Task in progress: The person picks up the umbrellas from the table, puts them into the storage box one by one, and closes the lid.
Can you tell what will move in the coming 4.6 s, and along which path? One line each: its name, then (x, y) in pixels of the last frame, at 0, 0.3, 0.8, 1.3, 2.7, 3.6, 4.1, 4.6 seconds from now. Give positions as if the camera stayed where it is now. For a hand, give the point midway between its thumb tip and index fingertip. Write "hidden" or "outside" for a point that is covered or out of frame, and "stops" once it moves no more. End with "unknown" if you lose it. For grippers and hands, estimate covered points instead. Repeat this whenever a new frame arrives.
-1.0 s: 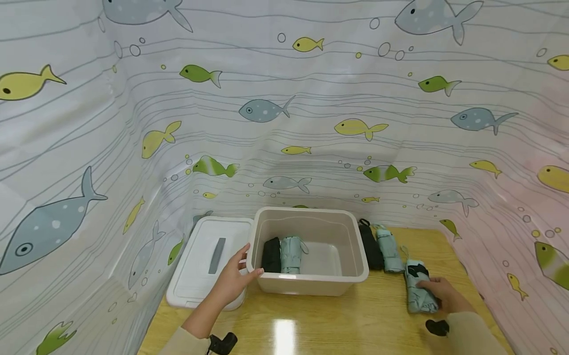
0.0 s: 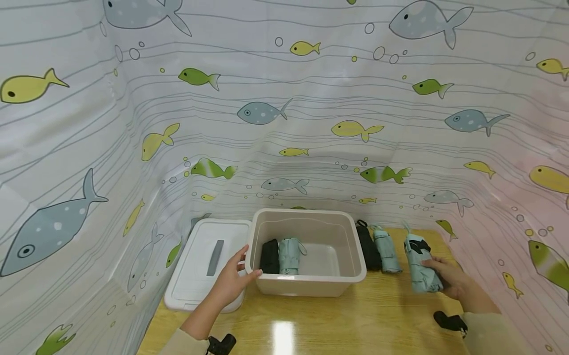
light blue folded umbrella with black patch: (422, 264) (417, 254) (394, 243) (369, 238) (328, 248) (316, 256) (309, 258) (307, 258)
right hand: (418, 263) (411, 252) (393, 238) (363, 231) (320, 242) (310, 249) (308, 256) (307, 259)

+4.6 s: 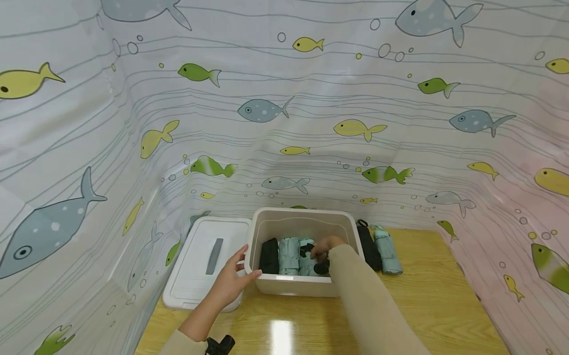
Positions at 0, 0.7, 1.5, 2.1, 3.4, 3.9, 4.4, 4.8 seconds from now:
right hand: (307, 259) (303, 257) (306, 248) (308, 237) (362, 238) (384, 245) (389, 249) (389, 249)

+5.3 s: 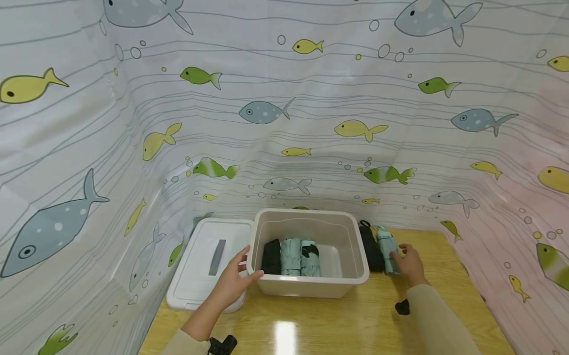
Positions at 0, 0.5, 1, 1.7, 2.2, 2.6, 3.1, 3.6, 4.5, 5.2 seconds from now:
light blue folded umbrella: (389, 251) (390, 251) (390, 254) (394, 261) (395, 264) (395, 266) (396, 269) (401, 262) (395, 237) (367, 228)
right hand: (394, 251) (392, 251) (390, 253) (394, 258) (395, 262) (394, 261) (395, 265) (401, 256) (390, 229) (362, 218)

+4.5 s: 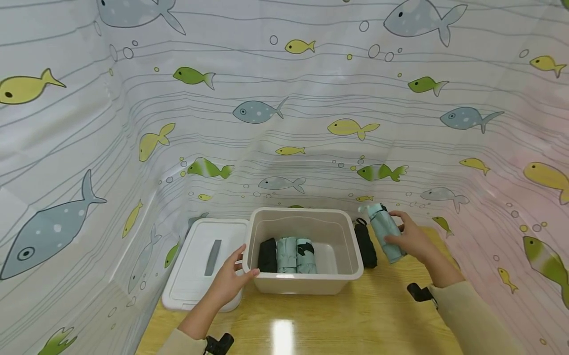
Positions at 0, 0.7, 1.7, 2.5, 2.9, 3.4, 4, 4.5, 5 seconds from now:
light blue folded umbrella: (387, 233) (360, 224) (336, 240) (331, 249) (326, 253) (322, 257) stops
right hand: (383, 225) (355, 215) (321, 233) (315, 239) (314, 245) (312, 246) (300, 250) (300, 248) (302, 244)

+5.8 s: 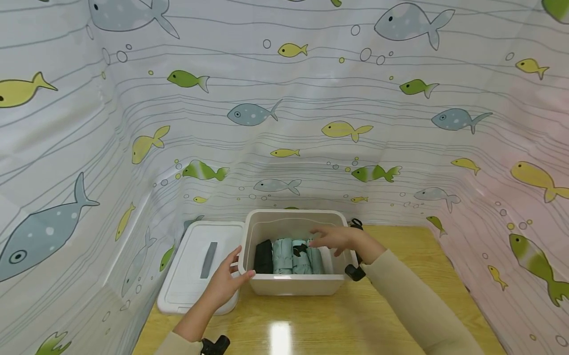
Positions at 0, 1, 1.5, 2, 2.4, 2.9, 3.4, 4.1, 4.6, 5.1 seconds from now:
black folded umbrella: (357, 226) (357, 226) (357, 226) (357, 226) (357, 226) (355, 241) (356, 242) (363, 249) stops
right hand: (304, 240) (343, 234) (359, 233) (361, 234) (363, 240) (362, 244) (360, 246) (366, 252) stops

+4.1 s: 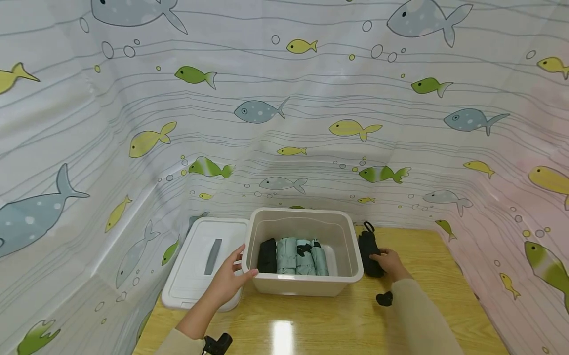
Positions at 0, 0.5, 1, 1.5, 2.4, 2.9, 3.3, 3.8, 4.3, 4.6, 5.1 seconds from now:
black folded umbrella: (371, 254) (372, 256) (372, 257) (377, 261) (386, 246) (382, 238) (382, 233) (372, 228) (351, 241) (346, 244) (339, 247)
right hand: (372, 254) (372, 256) (371, 257) (375, 260) (383, 242) (378, 233) (375, 226) (361, 220) (336, 232) (329, 237) (322, 242)

